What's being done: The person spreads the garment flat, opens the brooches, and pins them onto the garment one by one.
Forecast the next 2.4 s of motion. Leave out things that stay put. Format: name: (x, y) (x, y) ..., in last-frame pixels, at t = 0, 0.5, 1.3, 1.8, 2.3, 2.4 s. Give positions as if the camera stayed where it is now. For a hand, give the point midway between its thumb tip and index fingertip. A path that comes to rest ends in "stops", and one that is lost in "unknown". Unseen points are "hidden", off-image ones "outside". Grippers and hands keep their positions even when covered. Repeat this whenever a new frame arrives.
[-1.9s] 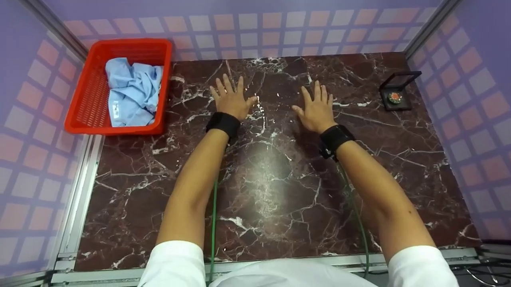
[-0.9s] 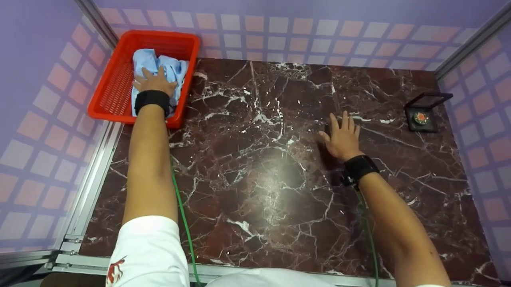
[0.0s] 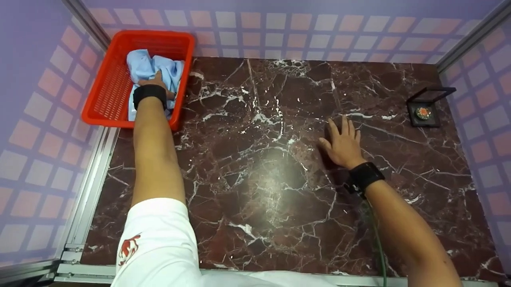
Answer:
light blue shirt: (157, 70) (161, 70) (169, 69) (172, 47) (216, 43) (228, 47)

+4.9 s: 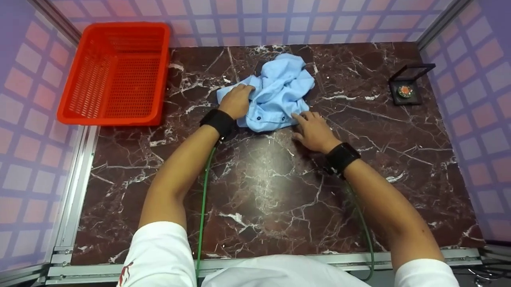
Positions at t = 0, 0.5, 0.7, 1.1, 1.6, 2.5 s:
light blue shirt: (275, 94) (283, 109) (285, 111) (289, 122) (284, 127) (286, 130)
left hand: (249, 91) (257, 90) (258, 91) (269, 87) (282, 82) (261, 85)
right hand: (289, 121) (275, 145) (268, 153) (260, 151) (288, 89) (291, 95)

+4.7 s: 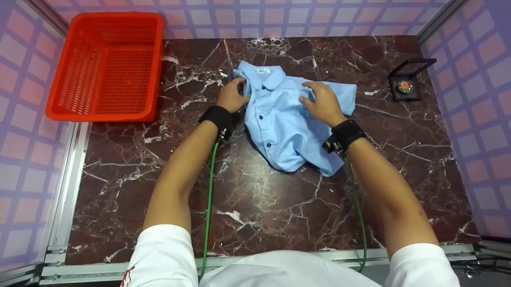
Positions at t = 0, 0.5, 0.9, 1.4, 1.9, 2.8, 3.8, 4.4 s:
left hand: (246, 85) (250, 79) (242, 75) (236, 75) (223, 84) (248, 95) (228, 88) (215, 102)
right hand: (298, 88) (300, 96) (307, 94) (313, 92) (317, 99) (287, 98) (300, 94) (295, 106)

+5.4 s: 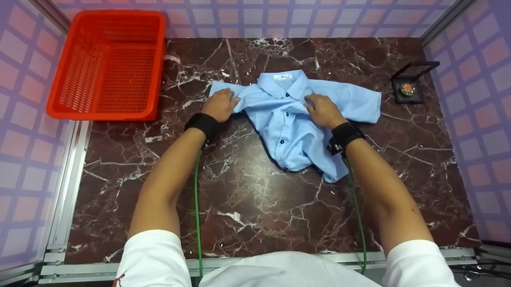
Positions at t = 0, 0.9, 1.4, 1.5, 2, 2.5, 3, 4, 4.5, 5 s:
light blue shirt: (297, 121) (301, 117) (301, 116) (300, 116) (301, 117) (300, 116) (296, 115) (293, 108) stops
left hand: (234, 93) (226, 86) (213, 95) (212, 91) (204, 73) (200, 76) (254, 86) (251, 78) (280, 94) (279, 97)
right hand: (302, 99) (314, 92) (315, 92) (315, 92) (316, 93) (316, 91) (310, 91) (367, 100) (352, 104) (363, 110)

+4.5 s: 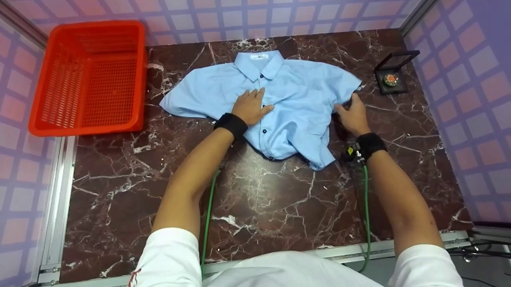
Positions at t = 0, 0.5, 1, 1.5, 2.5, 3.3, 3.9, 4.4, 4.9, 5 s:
light blue shirt: (281, 107) (281, 106) (284, 106) (282, 109) (281, 113) (275, 114) (270, 116) stops
left hand: (266, 94) (265, 97) (274, 96) (273, 96) (254, 85) (227, 123) (228, 112) (226, 103) (236, 99) (236, 103)
right hand: (338, 98) (349, 103) (321, 136) (311, 157) (323, 140) (306, 97) (270, 97) unknown

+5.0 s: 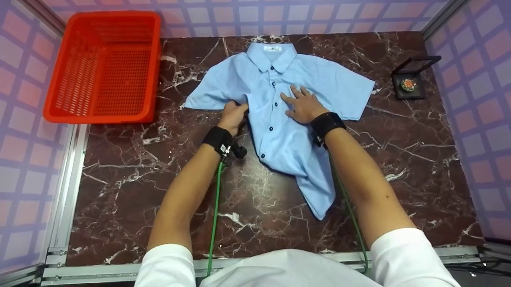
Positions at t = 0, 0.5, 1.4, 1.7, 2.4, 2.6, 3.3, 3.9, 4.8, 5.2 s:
left hand: (247, 100) (240, 113) (220, 128) (223, 123) (218, 119) (216, 120) (208, 125) (216, 137) (238, 136) (234, 133)

